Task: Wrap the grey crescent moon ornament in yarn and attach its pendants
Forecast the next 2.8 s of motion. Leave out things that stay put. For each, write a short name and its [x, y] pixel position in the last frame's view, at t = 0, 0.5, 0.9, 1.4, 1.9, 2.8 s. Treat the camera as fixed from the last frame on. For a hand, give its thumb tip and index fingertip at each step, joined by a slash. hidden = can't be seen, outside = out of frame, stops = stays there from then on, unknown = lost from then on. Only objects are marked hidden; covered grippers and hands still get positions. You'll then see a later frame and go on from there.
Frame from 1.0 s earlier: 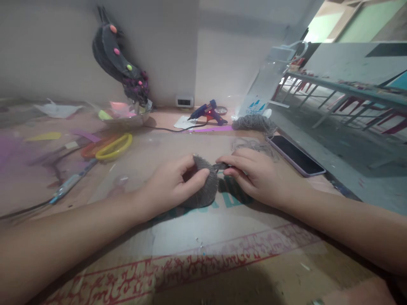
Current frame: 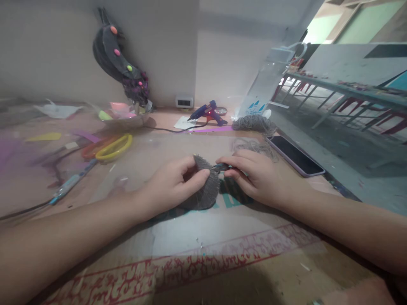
grey crescent moon ornament with purple pendants: [207, 189] [207, 191] [208, 191] [208, 193] [209, 194] [200, 168]
pink thread snips: [225, 168] [225, 169] [226, 166] [225, 168] [225, 168] [230, 144]
left hand: [208, 171]/[203, 179] [208, 173]/[200, 183] [208, 172]/[206, 180] [208, 173]/[200, 183] [208, 174]/[197, 186] [198, 150]/[195, 155]
right hand: [226, 171]/[218, 164] [224, 172]/[217, 165] [225, 171]/[217, 162] [223, 172]/[216, 164] [223, 172]/[216, 164] [231, 150]/[225, 134]

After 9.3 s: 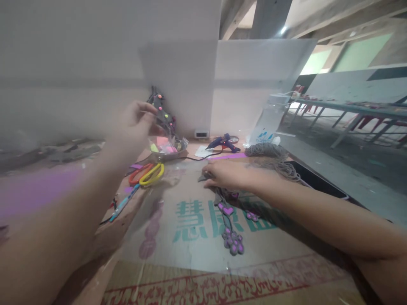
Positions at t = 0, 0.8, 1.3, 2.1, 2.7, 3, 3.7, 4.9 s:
grey crescent moon ornament with purple pendants: [219, 188] [239, 163] [217, 153] [223, 145] [226, 162] [232, 169] [211, 190] [221, 194]
strand of grey yarn: [151, 146] [189, 162] hidden hidden hidden hidden hidden [198, 185]
left hand: [151, 114]/[154, 112] [180, 143]/[186, 132] [219, 169]/[218, 172] [212, 150]/[215, 150] [215, 154]/[223, 151] [217, 154]/[226, 154] [196, 183]/[198, 181] [192, 152]/[190, 156]
right hand: [204, 183]/[204, 176] [231, 140]/[231, 133] [226, 139]/[225, 137] [223, 147]/[221, 147] [248, 124]/[238, 149] [260, 123]/[260, 141] [210, 168]/[216, 176] [223, 146]/[218, 156]

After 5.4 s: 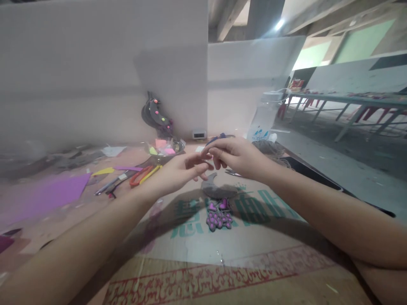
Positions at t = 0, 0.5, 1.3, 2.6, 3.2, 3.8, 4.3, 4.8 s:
strand of grey yarn: [205, 172] [198, 176] [211, 175] [208, 169] [200, 167] [204, 171] [201, 171] [202, 168]
left hand: [210, 164]/[214, 162] [204, 158]/[208, 160] [188, 141]/[187, 159] [201, 153]/[200, 161] [199, 155]/[195, 162] [203, 158]/[200, 166] [199, 156]/[195, 165] [196, 152]/[195, 157]
right hand: [210, 150]/[204, 158] [206, 143]/[194, 145] [206, 143]/[201, 157] [203, 162]/[207, 168] [205, 148]/[198, 150] [200, 164]/[197, 174] [200, 162]/[199, 172] [201, 162]/[202, 171]

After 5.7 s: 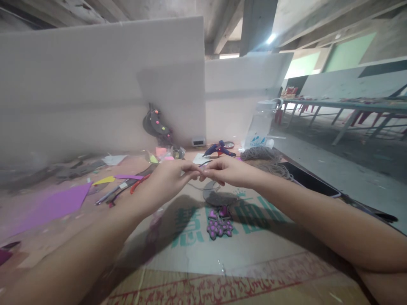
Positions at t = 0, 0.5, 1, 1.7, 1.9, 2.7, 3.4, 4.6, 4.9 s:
pink thread snips: hidden hidden hidden hidden hidden [236, 179] [228, 163] [228, 175] [228, 175]
strand of grey yarn: [203, 180] [207, 180] [208, 178] [202, 176] [201, 172] [204, 172] [207, 174] [212, 180] [212, 181]
left hand: [198, 171]/[200, 176] [200, 172]/[200, 176] [204, 174]/[204, 160] [194, 172]/[205, 165] [205, 179]/[211, 158] [197, 166]/[198, 171] [198, 165]/[198, 168] [202, 180]/[212, 182] [203, 181]/[212, 182]
right hand: [201, 173]/[200, 181] [198, 172]/[203, 176] [201, 166]/[204, 172] [202, 170]/[206, 174] [202, 168]/[207, 172] [234, 180]/[226, 171] [229, 165]/[217, 162] [224, 178]/[219, 176] [225, 177]/[220, 177]

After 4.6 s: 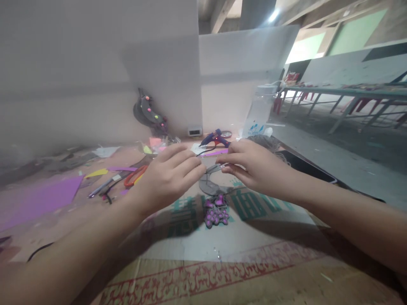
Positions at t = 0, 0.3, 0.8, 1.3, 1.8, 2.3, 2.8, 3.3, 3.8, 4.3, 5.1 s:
grey crescent moon ornament with purple pendants: [209, 187] [209, 187] [209, 187] [209, 187] [209, 187] [209, 187] [209, 187] [207, 192] [217, 187] [212, 159] [203, 178]
pink thread snips: [224, 165] [224, 165] [227, 156] [230, 164] [238, 163] stops
strand of grey yarn: [207, 170] [208, 171] [192, 178] [194, 182] [190, 178] [180, 169] hidden hidden hidden hidden hidden
left hand: [196, 171]/[207, 172] [198, 171]/[207, 172] [191, 162]/[190, 165] [185, 172]/[184, 176] [184, 160]/[186, 165] [173, 163]/[174, 167] [171, 162]/[171, 164] [174, 163]/[175, 163] stops
right hand: [220, 168]/[214, 166] [221, 166]/[216, 167] [228, 157]/[224, 155] [231, 163]/[227, 158] [219, 176]/[216, 175] [221, 172]/[217, 173] [221, 174]/[216, 173] [201, 197]/[203, 184] [220, 173]/[205, 163] [230, 154]/[204, 119] [214, 171]/[206, 163]

